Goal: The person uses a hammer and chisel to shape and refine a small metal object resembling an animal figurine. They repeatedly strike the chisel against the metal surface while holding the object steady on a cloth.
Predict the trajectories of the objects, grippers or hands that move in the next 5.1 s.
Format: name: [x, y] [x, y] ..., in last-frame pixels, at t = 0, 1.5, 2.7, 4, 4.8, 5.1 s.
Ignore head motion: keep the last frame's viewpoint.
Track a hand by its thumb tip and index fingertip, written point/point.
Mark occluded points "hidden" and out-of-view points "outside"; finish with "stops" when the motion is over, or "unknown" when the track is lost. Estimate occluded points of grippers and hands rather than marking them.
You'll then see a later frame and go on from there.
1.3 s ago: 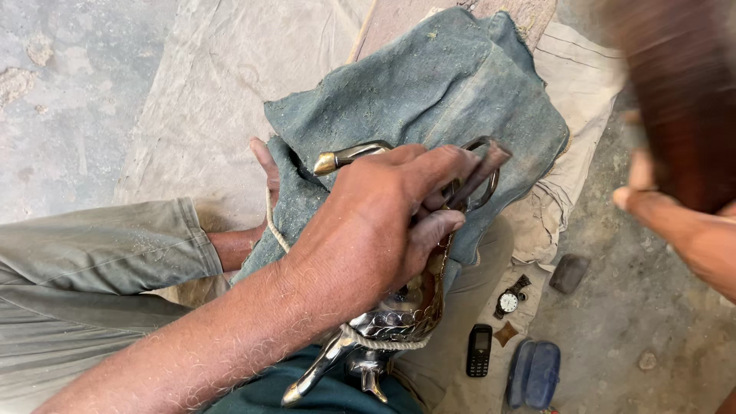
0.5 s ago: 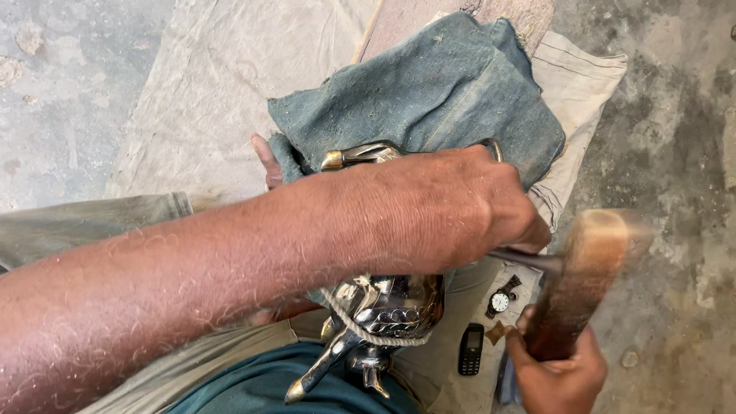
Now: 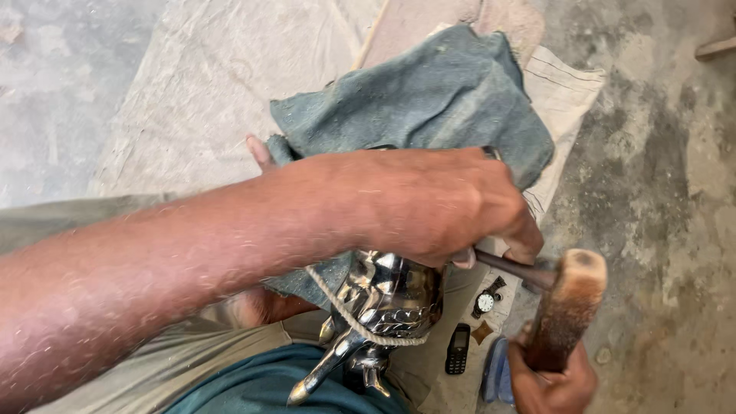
small steel chisel: [512, 268] [466, 171] [485, 186] [511, 266] [507, 254] [501, 245]
wooden mallet stick: [566, 313] [633, 117] [665, 222] [617, 344] [596, 333] [631, 332]
left hand: [485, 257]/[543, 252] [447, 215]/[460, 158] [462, 228]/[479, 173] [471, 273]/[544, 254] [486, 236]/[554, 241] [450, 215]/[507, 222]
right hand: [519, 343]/[544, 322] [590, 207]/[605, 174] [614, 255]/[634, 225] [531, 373]/[546, 369] [526, 367]/[551, 360] [542, 364]/[565, 355]

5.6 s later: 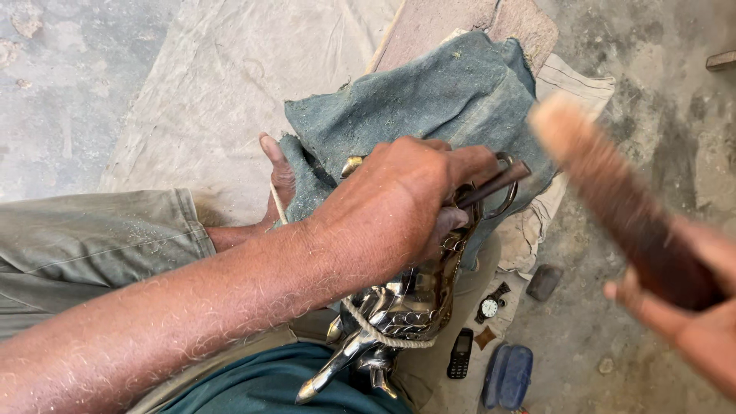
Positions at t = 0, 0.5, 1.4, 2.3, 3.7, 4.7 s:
small steel chisel: [492, 185] [458, 169] [430, 165] [340, 128] [476, 225] [477, 229]
wooden mallet stick: [623, 207] [571, 86] [532, 106] [654, 148] [639, 230] [603, 351]
left hand: [472, 221]/[502, 164] [458, 209]/[468, 151] [429, 213]/[419, 180] [367, 173]/[358, 123] [443, 259]/[474, 214] [447, 253]/[486, 214]
right hand: [615, 280]/[642, 251] [595, 171]/[612, 152] [576, 154]/[582, 84] [586, 231]/[609, 208] [562, 289]/[587, 287] [569, 337]/[593, 321]

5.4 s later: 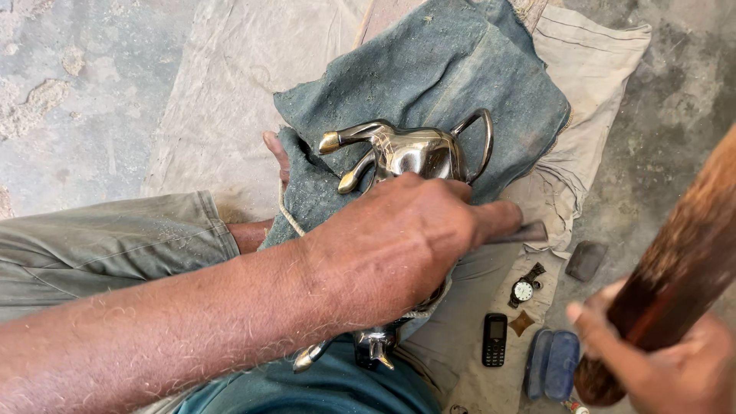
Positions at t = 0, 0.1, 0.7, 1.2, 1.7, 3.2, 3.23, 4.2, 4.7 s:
small steel chisel: [512, 235] [516, 248] [511, 311] [515, 328] [532, 301] [504, 251] [504, 239] [465, 223] [425, 212]
wooden mallet stick: [673, 270] [586, 281] [586, 368] [540, 411] [609, 370] [639, 321] [635, 344] [678, 168] [557, 172]
left hand: [440, 233]/[523, 210] [464, 232]/[528, 225] [480, 264]/[484, 274] [483, 275]/[521, 285] [493, 280]/[569, 295] [470, 216]/[541, 233] [464, 216]/[538, 222] [433, 246]/[472, 201] [422, 243]/[430, 192]
right hand: [574, 325]/[595, 319] [548, 353]/[564, 337] [506, 367]/[518, 374] [518, 366]/[524, 382] [483, 349]/[513, 345] [529, 324]/[565, 324] [532, 320]/[569, 314] [593, 258]/[600, 237] [602, 233]/[603, 213]

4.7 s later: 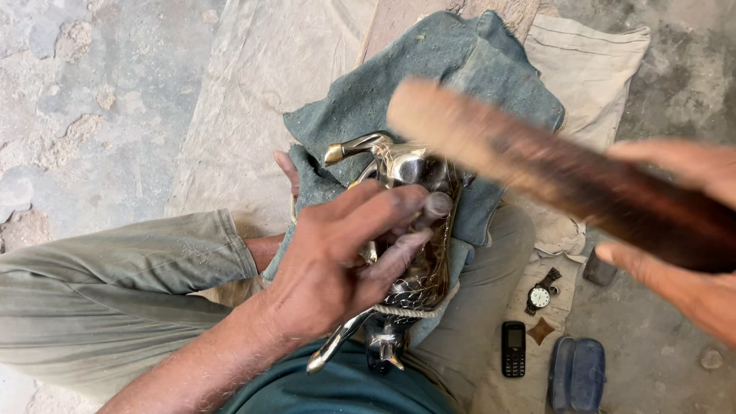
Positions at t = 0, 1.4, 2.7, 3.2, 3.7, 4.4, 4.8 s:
small steel chisel: [428, 215] [508, 286] [468, 186] [437, 183] [429, 184] [455, 182] [465, 186]
wooden mallet stick: [563, 175] [578, 356] [642, 176] [662, 295] [670, 133] [631, 138] [644, 159]
left hand: [427, 245]/[431, 195] [501, 240]/[522, 266] [447, 225]/[467, 173] [438, 227]/[421, 190] [433, 229]/[416, 189] [448, 230]/[430, 192] [447, 233]/[443, 196]
right hand: [614, 233]/[614, 213] [479, 343]/[509, 329] [580, 249]/[589, 230] [611, 258]/[622, 238] [610, 226]/[612, 194] [610, 246]/[597, 205] [602, 248]/[613, 217]

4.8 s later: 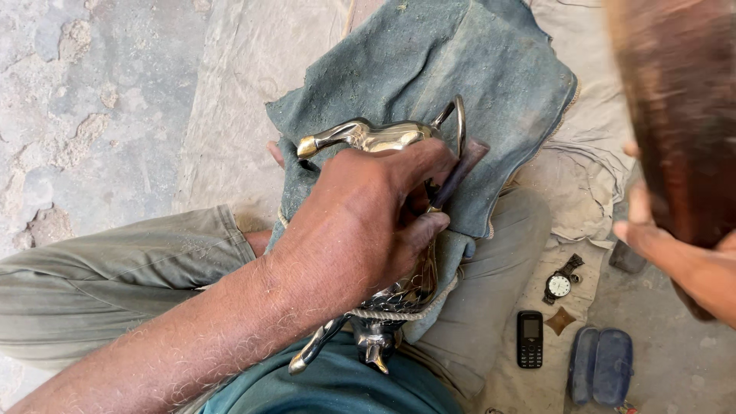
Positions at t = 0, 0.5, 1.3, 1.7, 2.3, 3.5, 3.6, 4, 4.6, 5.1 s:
small steel chisel: [458, 175] [500, 208] [511, 281] [518, 295] [425, 202] [493, 208] [484, 203] [493, 217] [511, 289] [522, 298]
wooden mallet stick: [681, 132] [678, 222] [584, 325] [621, 382] [694, 308] [627, 194] [719, 203] [665, 216] [630, 348] [608, 351]
left hand: [440, 226]/[434, 186] [427, 210]/[503, 176] [505, 256]/[520, 266] [508, 262]/[528, 279] [431, 242]/[407, 213] [451, 242]/[497, 186] [449, 252]/[480, 193] [443, 236]/[500, 190] [472, 292]/[543, 276] [506, 269]/[556, 281]
right hand: [629, 234]/[642, 199] [588, 298]/[604, 252] [497, 329]/[522, 325] [512, 334]/[546, 333] [609, 296]/[647, 291] [626, 282]/[643, 243] [624, 289]/[642, 249] [622, 303]/[639, 264] [519, 378]/[534, 366] [544, 373]/[573, 362]

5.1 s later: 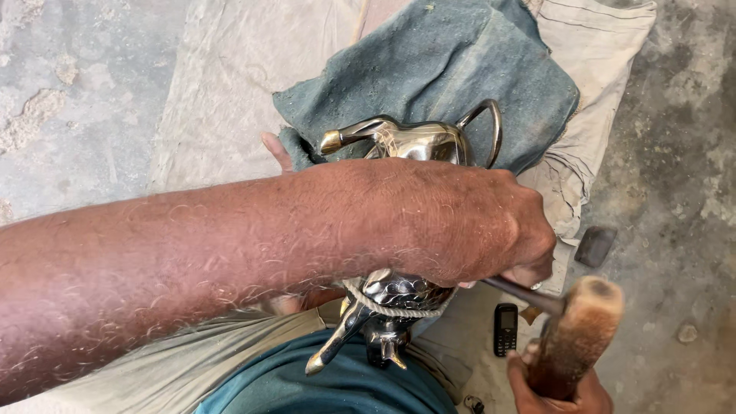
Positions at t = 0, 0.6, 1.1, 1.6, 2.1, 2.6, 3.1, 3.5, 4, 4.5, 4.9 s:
small steel chisel: [523, 294] [527, 314] [536, 207] [442, 158] [461, 166] [500, 164] [519, 256] [519, 270] [511, 271] [499, 198] [463, 168]
wooden mallet stick: [575, 339] [592, 364] [606, 323] [679, 116] [676, 84] [701, 221] [573, 317] [636, 359] [600, 348] [638, 218] [669, 138]
left hand: [509, 267]/[554, 278] [513, 274]/[506, 284] [495, 209]/[537, 202] [443, 211]/[416, 184] [448, 217]/[437, 182] [479, 202]/[491, 173] [477, 256]/[546, 246] [478, 271]/[559, 267] [488, 245]/[548, 261] [472, 222]/[519, 171] [450, 217]/[455, 171]
right hand: [519, 362]/[545, 351] [512, 358]/[538, 337] [523, 320]/[541, 317] [622, 232]/[643, 200] [632, 198]/[633, 168] [645, 230]/[645, 225] [487, 354]/[525, 318] [520, 357]/[546, 358] [520, 352]/[532, 368] [573, 293]/[602, 276] [590, 216]/[591, 171]

